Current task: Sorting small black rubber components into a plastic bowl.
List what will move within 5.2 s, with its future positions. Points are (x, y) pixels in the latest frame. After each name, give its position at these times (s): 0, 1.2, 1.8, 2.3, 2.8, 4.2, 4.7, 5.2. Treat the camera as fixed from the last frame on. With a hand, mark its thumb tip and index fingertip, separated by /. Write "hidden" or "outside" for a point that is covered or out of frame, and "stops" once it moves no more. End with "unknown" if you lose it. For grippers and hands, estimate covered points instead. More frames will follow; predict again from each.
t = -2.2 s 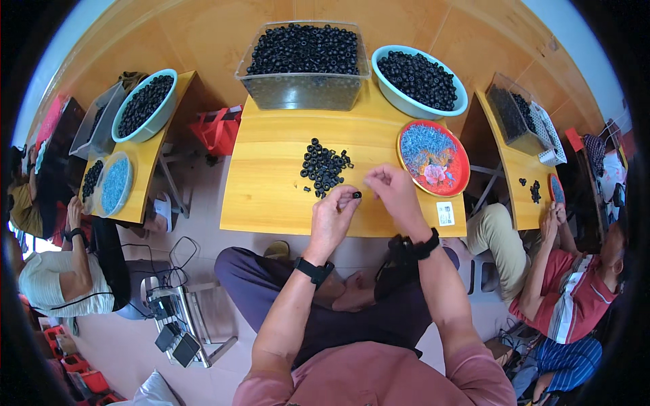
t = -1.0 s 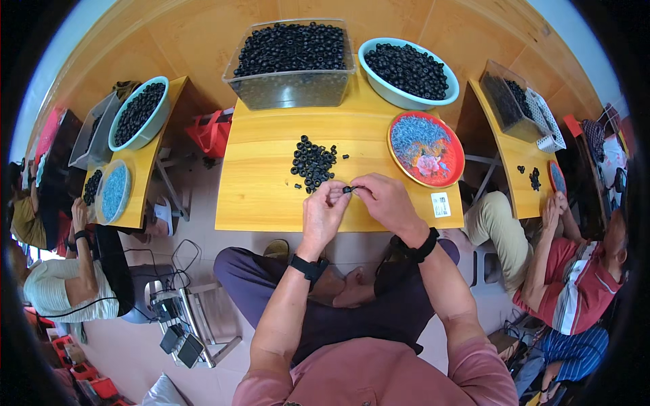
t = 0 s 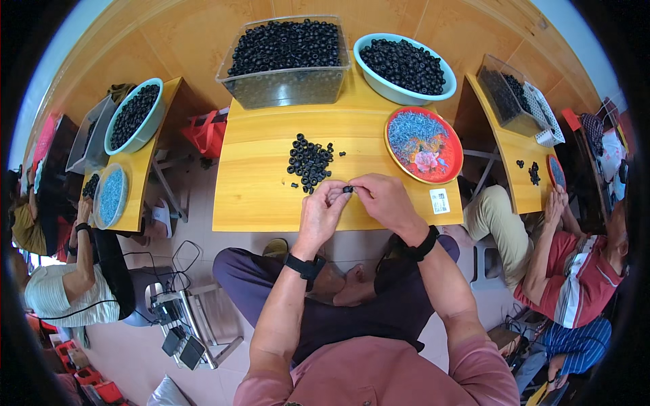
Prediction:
small black rubber insert: hidden (357, 183) (355, 186) (353, 187) (352, 187) (345, 185) (343, 196) hidden
right hand: (360, 188)/(354, 183) (360, 185)/(359, 180) (359, 191)/(356, 185) (358, 188)/(356, 184) (357, 189)/(357, 184) (352, 188)/(352, 187) (349, 196)/(349, 193) (345, 197)/(349, 195)

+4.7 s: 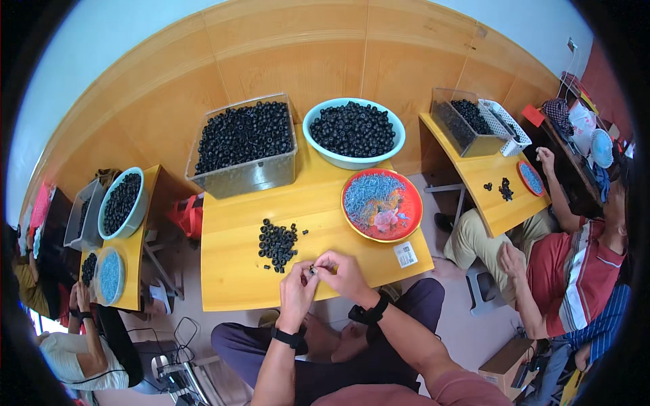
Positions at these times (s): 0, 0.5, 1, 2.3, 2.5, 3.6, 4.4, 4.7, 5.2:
small black rubber cap: hidden hidden hidden hidden hidden (296, 229) (310, 260) (315, 264) (318, 269)
left hand: (318, 272)/(312, 264) (318, 273)/(311, 267) (314, 272)/(309, 263) (271, 380)/(267, 377) (257, 376)/(253, 374) (290, 270)/(284, 265) (306, 268)/(304, 257) (315, 270)/(312, 261) (319, 273)/(315, 266)
right hand: (318, 267)/(318, 264) (315, 268)/(319, 266) (355, 179)/(354, 168) (307, 256)/(305, 250) (300, 253)/(296, 247) (300, 232)/(297, 224) (314, 264)/(309, 254) (321, 266)/(316, 258) (328, 266)/(326, 259)

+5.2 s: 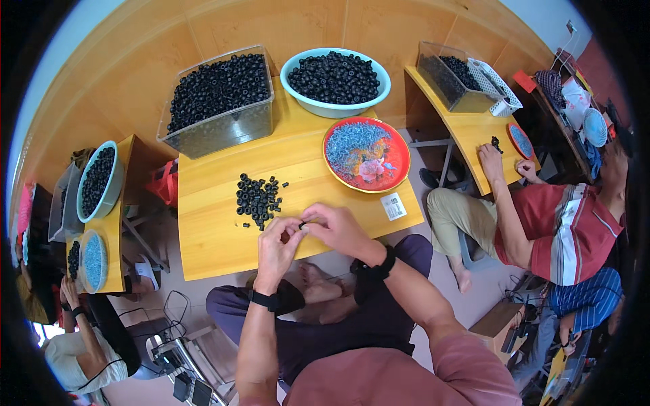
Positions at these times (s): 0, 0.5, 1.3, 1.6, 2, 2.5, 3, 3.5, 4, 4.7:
small black rubber cap: (302, 225) (300, 224) (289, 217) (286, 218) (286, 219) (290, 219) (295, 220) (293, 220) (267, 214) (273, 213)
left hand: (303, 230)/(298, 223) (301, 229)/(296, 223) (290, 220)/(283, 214) (290, 221)/(282, 214) (291, 220)/(284, 217) (293, 223)/(287, 219) (296, 225)/(289, 221) (296, 223)/(290, 218) (272, 218)/(265, 213) (278, 216)/(272, 212)
right hand: (312, 222)/(309, 215) (385, 168)/(379, 163) (300, 222)/(300, 216) (296, 225)/(296, 216) (297, 225)/(298, 216) (304, 216)/(303, 212) (303, 217)/(303, 213) (301, 219)/(298, 213) (298, 207)/(297, 199) (290, 209)/(291, 205)

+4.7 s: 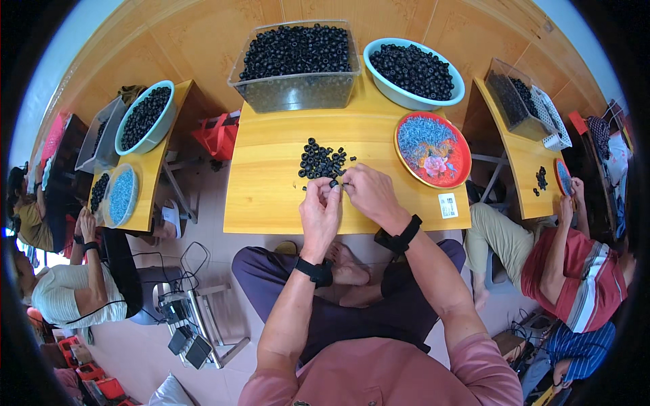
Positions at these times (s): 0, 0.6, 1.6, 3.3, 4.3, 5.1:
small black rubber cap: (333, 184) (347, 190) (348, 193) (354, 200) hidden hidden
left hand: (337, 187)/(332, 182) (349, 194)/(344, 187) (349, 197)/(347, 195) (357, 206)/(353, 193) (357, 207)/(351, 202) (363, 204)/(352, 213)
right hand: (349, 185)/(350, 181) (360, 190)/(359, 185) (359, 189)/(355, 185) (358, 199)/(361, 198) (416, 117)/(415, 106) (320, 133)/(320, 131)

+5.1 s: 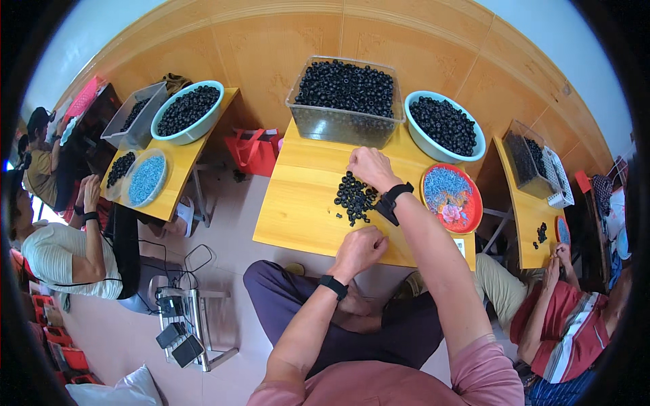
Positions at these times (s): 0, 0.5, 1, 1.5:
left hand: (385, 238)/(373, 244) (379, 231)/(375, 226) (378, 240)/(380, 230) (375, 242)/(371, 235)
right hand: (355, 166)/(354, 165) (373, 175)/(372, 171) (379, 233)/(381, 223) (435, 211)/(434, 210)

